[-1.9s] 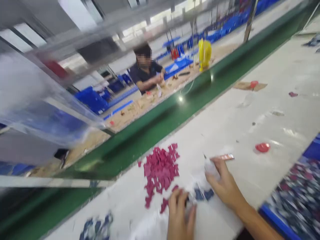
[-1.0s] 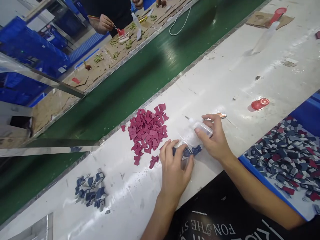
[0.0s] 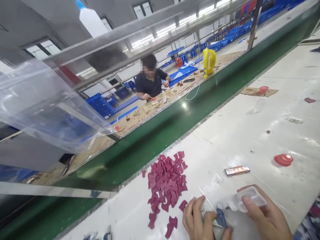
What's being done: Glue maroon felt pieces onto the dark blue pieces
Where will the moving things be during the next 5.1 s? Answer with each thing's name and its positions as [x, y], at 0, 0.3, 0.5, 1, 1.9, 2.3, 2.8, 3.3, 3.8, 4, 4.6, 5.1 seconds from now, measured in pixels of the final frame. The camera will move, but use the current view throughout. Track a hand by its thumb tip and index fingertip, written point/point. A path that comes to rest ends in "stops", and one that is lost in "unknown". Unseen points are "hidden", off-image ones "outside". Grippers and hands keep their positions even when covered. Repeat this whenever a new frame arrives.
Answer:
clear glue bottle: [246, 201] [245, 196] [242, 196] [238, 199] [237, 194] [237, 198] [250, 190] [238, 212] [235, 214] [235, 215] [237, 207] [236, 215]
dark blue and gray piece: [222, 210] [221, 210] [220, 208] [219, 206] [220, 207] [220, 206] [220, 200] stops
right hand: [238, 189]/[236, 193] [236, 190]/[240, 197] [234, 192]/[240, 200] [230, 196]/[236, 202] [228, 191]/[236, 196] [227, 196]/[233, 198] [244, 185]/[244, 190] [228, 210]/[234, 213] [224, 212]/[230, 214] [226, 214]/[232, 216] [225, 205]/[233, 209] [224, 213]/[230, 212]

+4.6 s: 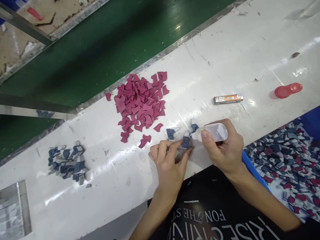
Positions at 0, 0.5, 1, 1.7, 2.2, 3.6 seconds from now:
clear glue bottle: [212, 133] [208, 139] [231, 127] [231, 129] [213, 133] [212, 149]
dark blue and gray piece: [170, 134] [170, 134] [172, 134] [177, 149] [183, 159] [188, 152]
left hand: [188, 147]/[183, 141] [187, 147]/[183, 141] [174, 141]/[175, 127] [172, 153]/[177, 142] [182, 161]/[182, 150] [192, 155]/[186, 152]
right hand: [200, 132]/[207, 134] [196, 138]/[202, 137] [230, 122]/[223, 129] [229, 124]/[223, 129] [205, 131]/[209, 136] [200, 149]/[206, 148]

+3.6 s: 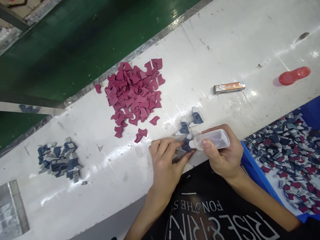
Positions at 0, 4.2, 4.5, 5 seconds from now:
clear glue bottle: [211, 141] hidden [185, 85] [185, 85]
dark blue and gray piece: [186, 145] [185, 147] [188, 147] [197, 140]
left hand: [191, 149]/[184, 146] [174, 159]/[164, 144] [181, 156]/[176, 141] [193, 146]/[194, 142]
right hand: [199, 141]/[205, 140] [205, 140]/[200, 150] [200, 142]/[197, 149] [201, 139]/[199, 141]

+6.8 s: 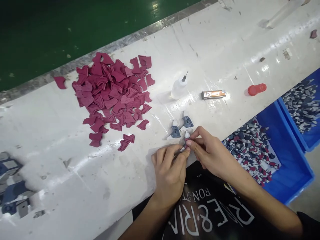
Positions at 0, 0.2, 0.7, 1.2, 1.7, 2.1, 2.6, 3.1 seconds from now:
dark blue and gray piece: [175, 132] [175, 132] [175, 132] [175, 132] [175, 132] [175, 132] [173, 141] [175, 155]
dark blue and gray piece: [186, 143] [184, 144] [183, 150] [160, 164] [129, 159] [130, 158] stops
maroon felt piece: hidden hidden [184, 150] [162, 163] [129, 158] stops
maroon felt piece: [143, 125] [143, 125] [143, 125] [142, 129] [162, 157] [167, 158] [174, 160] [182, 162]
left hand: [183, 152]/[190, 153] [184, 153]/[190, 152] [181, 158]/[186, 162] [158, 171]/[163, 177] [132, 166]/[134, 166] [163, 153]/[154, 144] [177, 146]/[171, 144] [176, 160]/[173, 158]
right hand: [187, 141]/[192, 145] [186, 141]/[193, 146] [186, 137]/[194, 146] [143, 130]/[146, 131] [170, 171]/[162, 172] [175, 181]/[168, 170] [193, 169]/[177, 165] [179, 158]/[180, 154]

